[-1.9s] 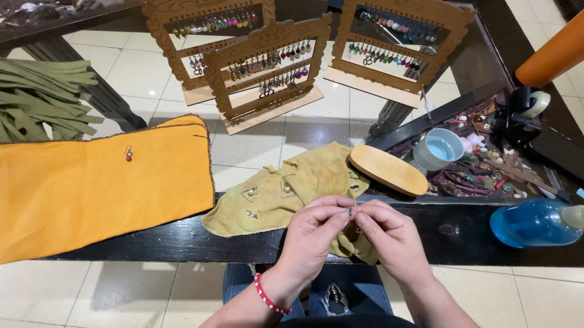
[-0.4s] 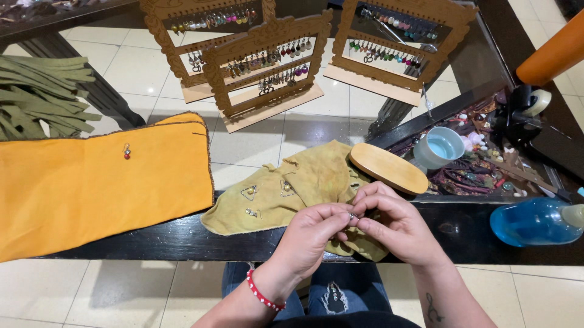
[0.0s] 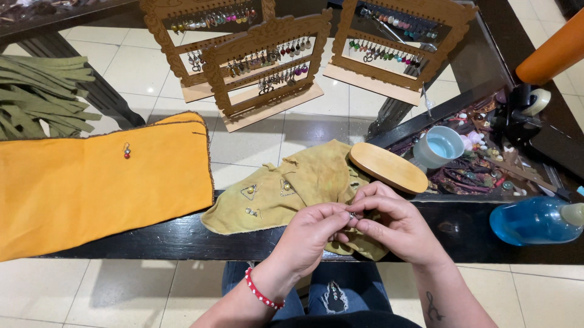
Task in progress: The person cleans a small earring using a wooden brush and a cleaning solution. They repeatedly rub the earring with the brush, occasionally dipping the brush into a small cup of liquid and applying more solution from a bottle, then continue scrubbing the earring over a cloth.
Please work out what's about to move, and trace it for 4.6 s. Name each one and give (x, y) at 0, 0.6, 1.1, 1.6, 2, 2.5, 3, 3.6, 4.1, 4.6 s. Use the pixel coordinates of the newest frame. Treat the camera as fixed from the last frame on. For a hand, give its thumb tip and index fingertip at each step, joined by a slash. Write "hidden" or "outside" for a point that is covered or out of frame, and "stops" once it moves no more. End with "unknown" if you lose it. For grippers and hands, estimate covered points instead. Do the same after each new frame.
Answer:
small metal earring: (354, 216) (354, 216) (354, 216) (354, 215) (346, 209) (339, 209) hidden hidden hidden hidden
oval wooden brush: (390, 168) (390, 168) (390, 168) (390, 168) (387, 167) (391, 187) (370, 218) (362, 205) (364, 203) (368, 202)
left hand: (348, 216)/(357, 222) (350, 221)/(352, 227) (356, 220)/(360, 221) (355, 221)/(360, 217) (348, 214)/(353, 210) (338, 213)/(346, 211) (331, 214)/(339, 217) (328, 211)/(334, 215) (329, 208)/(335, 210) (330, 208)/(334, 206)
right hand: (355, 224)/(348, 211) (359, 220)/(351, 214) (361, 213)/(355, 222) (361, 210)/(358, 224) (382, 183)/(395, 162) (385, 211)/(395, 173) (367, 242)/(369, 206) (361, 230)/(363, 194) (364, 227)/(364, 191) (367, 224)/(366, 190)

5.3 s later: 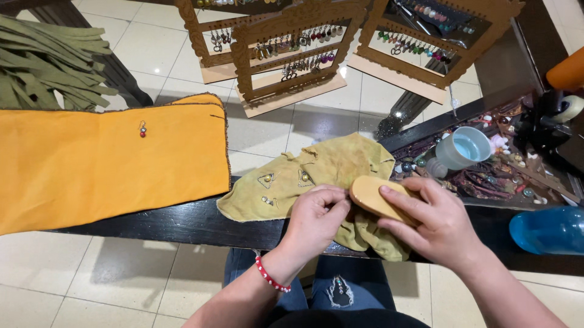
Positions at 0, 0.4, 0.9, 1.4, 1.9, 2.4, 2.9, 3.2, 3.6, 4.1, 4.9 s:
oval wooden brush: (387, 200) (389, 198) (388, 202) (390, 201) (398, 179) (387, 184) (386, 186) (383, 182) (394, 197) (395, 199) (411, 182)
left hand: (347, 203)/(353, 204) (347, 202)/(352, 203) (347, 202)/(353, 206) (346, 200)/(352, 205) (350, 203)/(357, 207) (346, 205)/(341, 218) (347, 206)/(345, 218) (350, 205)/(347, 217) (346, 204)/(355, 208) stops
right hand: (383, 224)/(385, 189) (385, 222)/(385, 187) (386, 227)/(381, 190) (388, 227)/(382, 190) (397, 203)/(387, 176) (389, 199)/(374, 182) (388, 199)/(373, 184) (384, 198)/(371, 180) (400, 214)/(382, 196) (399, 218)/(383, 196) (412, 205)/(401, 179)

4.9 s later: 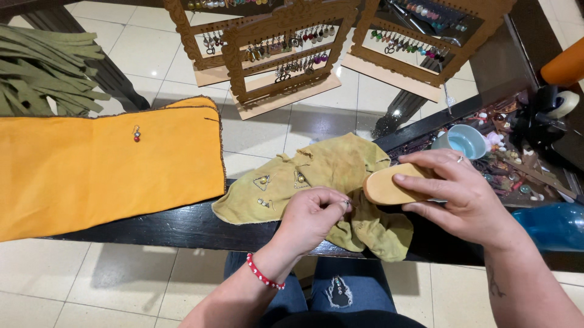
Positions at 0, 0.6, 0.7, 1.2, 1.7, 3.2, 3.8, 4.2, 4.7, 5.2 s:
oval wooden brush: (404, 183) (382, 192) (390, 177) (387, 185) (398, 164) (400, 165) (396, 187) (384, 195) stops
left hand: (345, 205)/(351, 210) (339, 209)/(334, 221) (346, 206)/(351, 211) (345, 206)/(348, 214) (344, 204)/(349, 204) (344, 204)/(348, 201) (345, 204)/(347, 208) (336, 209)/(333, 219) (336, 209)/(329, 219) (341, 206)/(352, 206)
right hand: (407, 206)/(395, 180) (386, 211)/(369, 189) (389, 194)/(379, 176) (387, 206)/(374, 180) (387, 178)/(390, 150) (396, 177)/(407, 148) (399, 210)/(390, 181) (392, 216)/(375, 192) (392, 214)/(375, 193) (400, 214)/(376, 197)

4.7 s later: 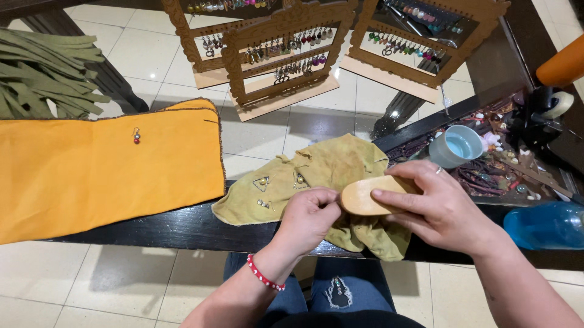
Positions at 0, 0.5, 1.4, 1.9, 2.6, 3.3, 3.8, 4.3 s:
oval wooden brush: (382, 195) (384, 197) (380, 193) (533, 134) (503, 143) (503, 140) (504, 146) (487, 144)
left hand: (335, 209)/(329, 219) (340, 207)/(351, 207) (336, 209)/(334, 219) (340, 204)/(349, 208) (341, 206)/(349, 210) (342, 205)/(348, 212) (343, 204)/(350, 208) (342, 199)/(348, 203)
right hand: (391, 214)/(374, 194) (398, 215)/(375, 198) (391, 211)/(371, 192) (517, 153)/(540, 132) (495, 156)/(501, 146) (496, 153)/(499, 141) (494, 162)/(503, 147) (481, 162)/(500, 136)

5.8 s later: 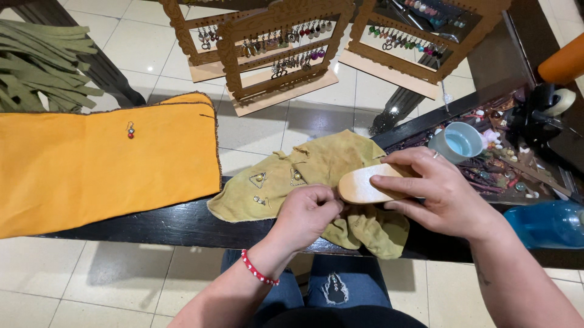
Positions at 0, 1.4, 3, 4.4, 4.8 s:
oval wooden brush: (380, 183) (385, 184) (394, 164) stops
pump bottle of blue solution: hidden hidden (547, 226) (375, 218) (382, 220)
left hand: (339, 205)/(336, 218) (340, 203)/(339, 216) (340, 200)/(347, 203) (344, 198)/(348, 204) (347, 198)/(353, 200)
right hand: (388, 202)/(374, 181) (396, 201)/(378, 180) (566, 211)/outside (360, 228)/(359, 184) (365, 227)/(368, 187)

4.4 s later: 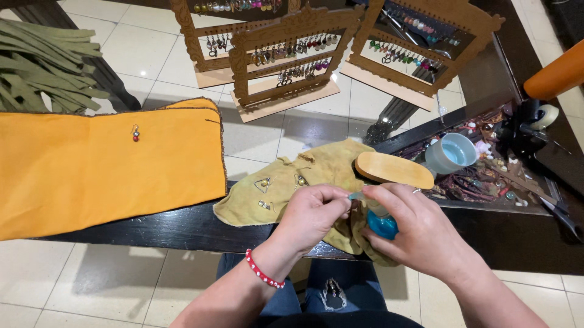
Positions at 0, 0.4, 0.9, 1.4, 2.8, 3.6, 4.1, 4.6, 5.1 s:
small metal earring: (350, 200) (355, 199) (357, 199) (358, 200) (364, 197) (352, 195) (346, 196) (344, 194) hidden
oval wooden brush: (395, 170) (395, 170) (395, 170) (395, 170) (395, 170) (395, 170) (391, 169) (383, 196) (379, 200)
pump bottle of blue solution: (382, 220) (388, 222) (390, 222) (393, 222) (401, 224) (525, 222) stops
left hand: (348, 202)/(352, 209) (352, 203)/(357, 205) (355, 202)/(359, 206) (357, 201)/(360, 206) (362, 200)/(367, 203) (350, 196)/(356, 199) (341, 201)/(346, 201) (340, 199)/(345, 203) (337, 200)/(345, 206)
right hand: (364, 232)/(365, 189) (369, 231)/(373, 192) (372, 228)/(374, 191) (373, 227)/(377, 192) (380, 236)/(388, 192) unknown

